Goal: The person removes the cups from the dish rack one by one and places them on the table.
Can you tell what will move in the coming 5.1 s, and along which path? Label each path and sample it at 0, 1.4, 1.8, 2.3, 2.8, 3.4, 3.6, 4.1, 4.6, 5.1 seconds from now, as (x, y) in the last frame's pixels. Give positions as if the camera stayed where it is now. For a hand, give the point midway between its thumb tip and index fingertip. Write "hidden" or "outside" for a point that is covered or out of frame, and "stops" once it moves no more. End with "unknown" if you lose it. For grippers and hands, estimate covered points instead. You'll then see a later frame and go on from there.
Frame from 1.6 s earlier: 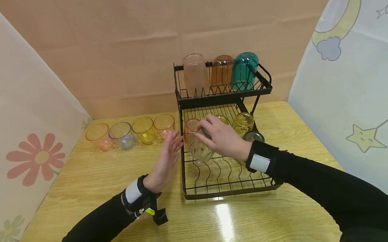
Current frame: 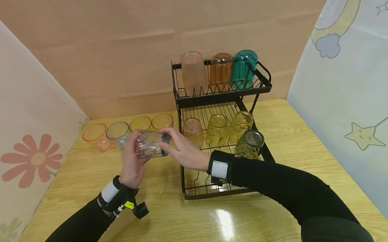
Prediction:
clear blue-gray cup: (152, 145) (97, 161) (96, 161) (95, 159) (90, 160) stops
left hand: (141, 134) (91, 151) (91, 152) (92, 149) (92, 138) (127, 128) (141, 127) (173, 132) (196, 143) (210, 145)
right hand: (161, 137) (223, 142) (236, 135) (245, 127) (245, 127) (242, 136) (241, 138) (242, 142) stops

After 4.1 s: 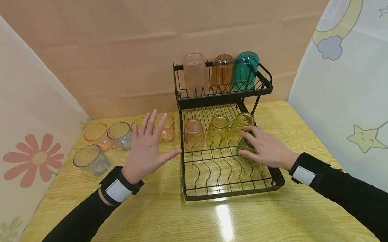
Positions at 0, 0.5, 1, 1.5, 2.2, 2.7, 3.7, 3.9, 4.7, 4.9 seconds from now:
dark smoky cup: (248, 149) (247, 149) (246, 147) (236, 143) (210, 135) (194, 130) (164, 135) (161, 141) (133, 157) (130, 156)
left hand: (175, 133) (197, 144) (211, 146) (213, 137) (184, 125) (172, 124) (154, 126) (152, 132) (135, 146) (131, 146)
right hand: (243, 144) (244, 144) (243, 144) (238, 131) (219, 118) (204, 113) (170, 125) (169, 136) (191, 153) (196, 151)

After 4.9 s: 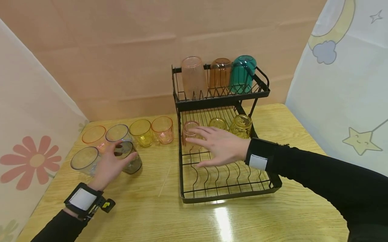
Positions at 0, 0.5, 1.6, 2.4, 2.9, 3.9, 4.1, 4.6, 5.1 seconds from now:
dark smoky cup: (128, 157) (121, 157) (117, 158) stops
small pink cup: (192, 136) (192, 136) (192, 136) (192, 136) (192, 136) (192, 137) (195, 139) (203, 145) (203, 142)
left hand: (130, 148) (122, 149) (113, 139) (141, 125) (164, 129) (183, 136) (186, 138) (195, 141) (189, 133)
right hand: (194, 153) (196, 143) (184, 128) (180, 127) (181, 128) (184, 126) (188, 129) (202, 133) (209, 124)

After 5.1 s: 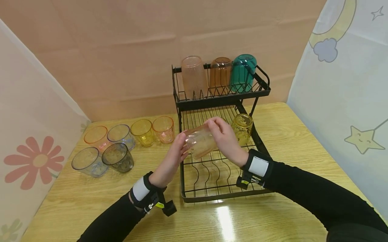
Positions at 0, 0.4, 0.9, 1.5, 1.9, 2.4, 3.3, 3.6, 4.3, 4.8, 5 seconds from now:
small pink cup: (201, 140) (198, 132) (201, 133) (181, 143) (164, 147) (153, 154) (147, 153) stops
left hand: (189, 133) (188, 126) (195, 123) (173, 136) (155, 139) (151, 145) (150, 147) (150, 146) (164, 133) (186, 133) (192, 134)
right hand: (210, 123) (213, 118) (214, 121) (199, 144) (206, 170) (212, 168) (210, 139) (210, 134) (210, 125) (207, 120) unknown

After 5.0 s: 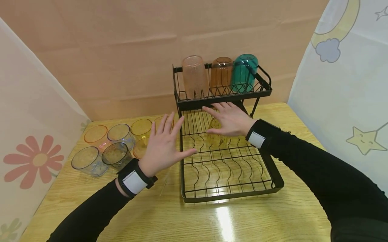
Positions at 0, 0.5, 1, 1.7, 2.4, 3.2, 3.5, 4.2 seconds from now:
yellow cup: (217, 133) (217, 133) (217, 133) (213, 130) (203, 138) (178, 139) (170, 140) (168, 148)
left hand: (192, 134) (205, 138) (212, 139) (210, 135) (187, 130) (164, 128) (163, 129) (167, 132)

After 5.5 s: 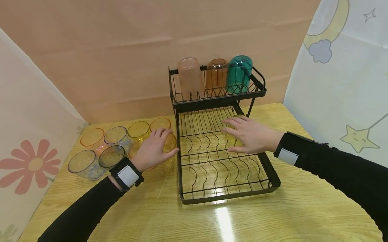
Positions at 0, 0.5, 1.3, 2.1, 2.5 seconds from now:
left hand: (177, 141) (176, 143) (175, 144) (190, 139) (206, 140)
right hand: (227, 140) (235, 130) (236, 121) (235, 116) (232, 115)

